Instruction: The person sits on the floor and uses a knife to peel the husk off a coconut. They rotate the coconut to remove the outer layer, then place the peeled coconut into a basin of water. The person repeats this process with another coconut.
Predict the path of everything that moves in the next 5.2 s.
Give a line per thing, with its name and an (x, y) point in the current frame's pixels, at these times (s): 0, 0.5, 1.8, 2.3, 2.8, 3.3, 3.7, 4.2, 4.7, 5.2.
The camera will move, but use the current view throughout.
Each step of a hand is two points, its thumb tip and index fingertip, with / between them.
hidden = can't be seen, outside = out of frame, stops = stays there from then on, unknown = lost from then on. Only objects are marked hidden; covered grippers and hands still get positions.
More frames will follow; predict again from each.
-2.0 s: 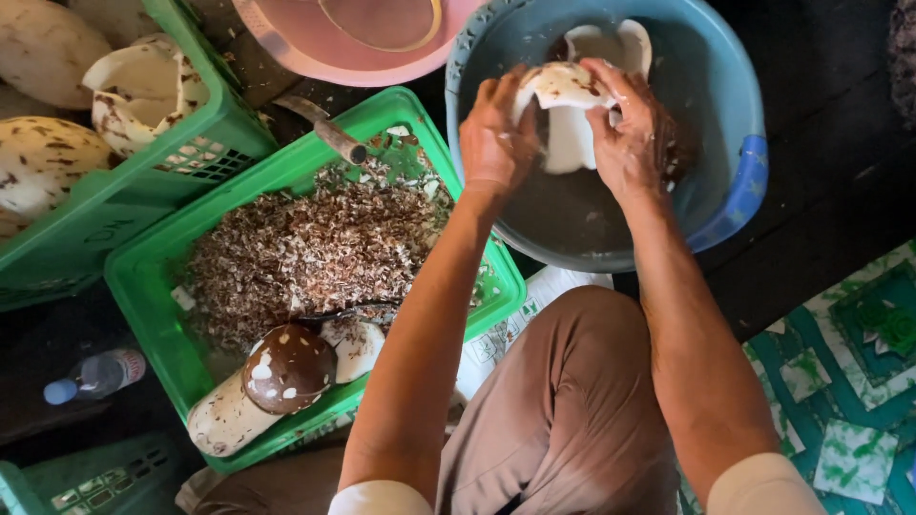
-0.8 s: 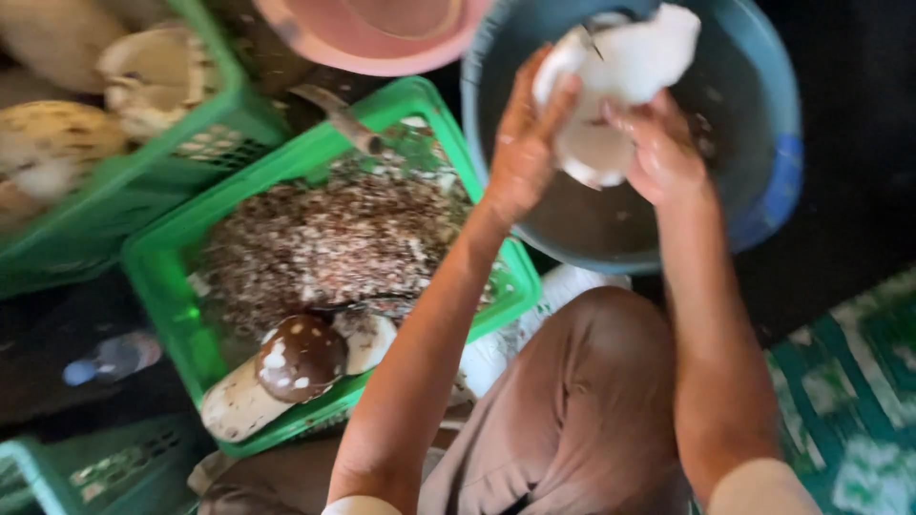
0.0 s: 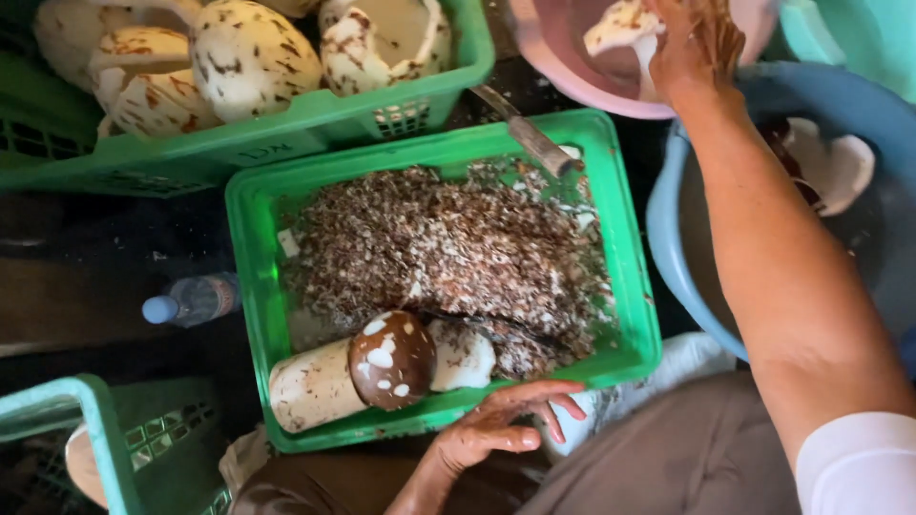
large white coconut flesh piece: (630, 31) outside stops
pale cylindrical stand with brown dome: (361, 372) (361, 372) (361, 372) (361, 372) (361, 372) (326, 399) (325, 410) (327, 438) (325, 410) (316, 424)
coconut flesh piece with brown skin: (461, 356) (461, 356) (461, 356) (461, 356) (461, 356) (461, 356) (461, 356) (461, 356) (461, 356) (407, 384)
left hand: (533, 441)/(581, 391) (547, 470)/(601, 425) (508, 441)/(549, 384) (506, 485)/(514, 407) (354, 482)/(263, 414) (347, 452)/(265, 378) (349, 447)/(287, 372) (381, 428)/(304, 382) (323, 443)/(288, 407) (311, 444)/(289, 417)
right hand: (660, 34)/outside (544, 13)/outside (908, 127)/(897, 120) unknown

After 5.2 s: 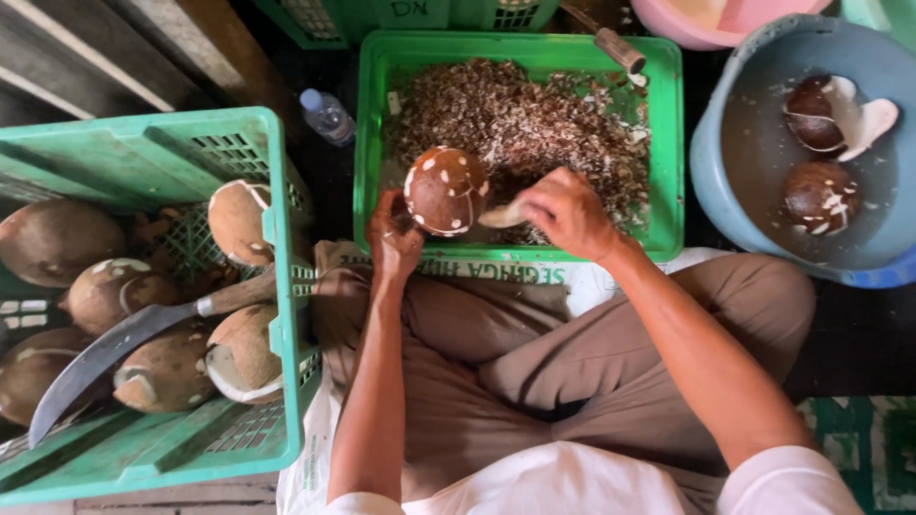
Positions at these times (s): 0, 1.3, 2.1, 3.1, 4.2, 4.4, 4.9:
pale cylindrical stand with brown dome: (442, 195) (487, 197) (487, 197) hidden hidden hidden hidden
coconut flesh piece with brown skin: (505, 215) (429, 172) (450, 180) (445, 185) (453, 172) (463, 165) (458, 185)
small dark peeling knife: hidden (573, 211) (552, 138) hidden (513, 160) (514, 141) (488, 166)
left hand: (420, 226)/(416, 196) (443, 177)/(405, 160) (483, 218)/(432, 146) (484, 198)/(444, 148) (491, 194)/(447, 148) (492, 198)/(448, 137) (490, 197)/(453, 150)
right hand: (528, 212)/(526, 208) (568, 223)/(572, 217) (572, 166)/(560, 153) (447, 163)/(445, 161) (477, 163)/(473, 159) (501, 157)/(498, 153) (473, 165)/(469, 159)

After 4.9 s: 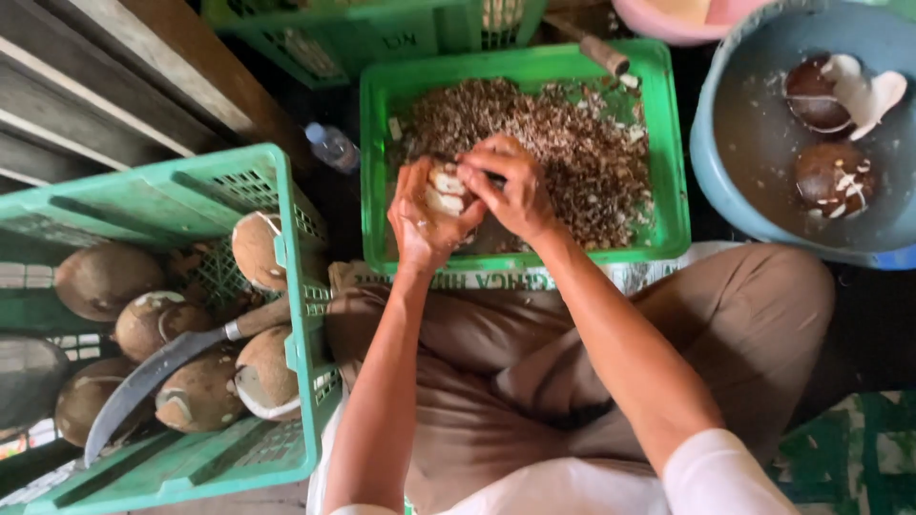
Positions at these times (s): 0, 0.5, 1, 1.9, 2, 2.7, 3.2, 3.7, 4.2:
coconut flesh piece with brown skin: (448, 189) (454, 182) (450, 187) (463, 180) (469, 184) (462, 171) (470, 181) (468, 180) (469, 161)
small dark peeling knife: (469, 167) (485, 151) (455, 163) (501, 160) (504, 162) (482, 147) (481, 150) (497, 164) hidden
left hand: (479, 198)/(438, 156) (483, 203)/(442, 150) (488, 205)/(445, 153) (504, 211)/(426, 136) (503, 210)/(439, 149) (494, 212)/(449, 161) (505, 215)/(456, 172) (503, 209)/(454, 163) (499, 206)/(453, 159)
right hand: (456, 168)/(452, 163) (486, 145)/(484, 143) (470, 162)/(470, 163) (502, 174)/(499, 173) (505, 173)/(501, 172) (460, 169)/(462, 170) (479, 161)/(478, 158) (501, 164)/(499, 171) (497, 169)/(498, 175)

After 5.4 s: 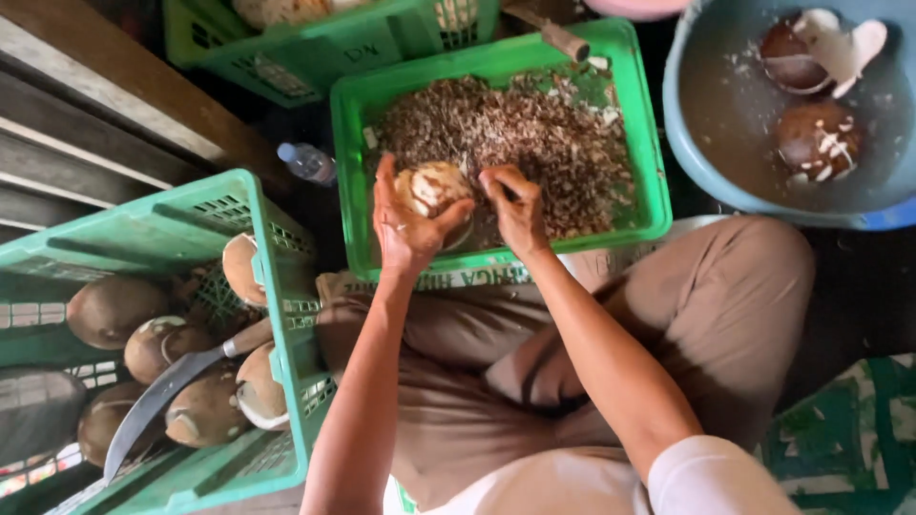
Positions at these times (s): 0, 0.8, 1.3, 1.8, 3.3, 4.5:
small dark peeling knife: (497, 183) (496, 168) (486, 185) (475, 169) hidden (469, 175)
left hand: (474, 210)/(400, 159) (439, 245)/(408, 176) (466, 227)/(420, 150) (464, 228)/(403, 176) (462, 216)/(407, 165) (472, 236)/(420, 159)
right hand: (482, 181)/(480, 183) (492, 177)/(488, 179) (475, 189)/(472, 187) (456, 162)/(457, 161) (424, 188)/(420, 182) (468, 182)/(469, 177)

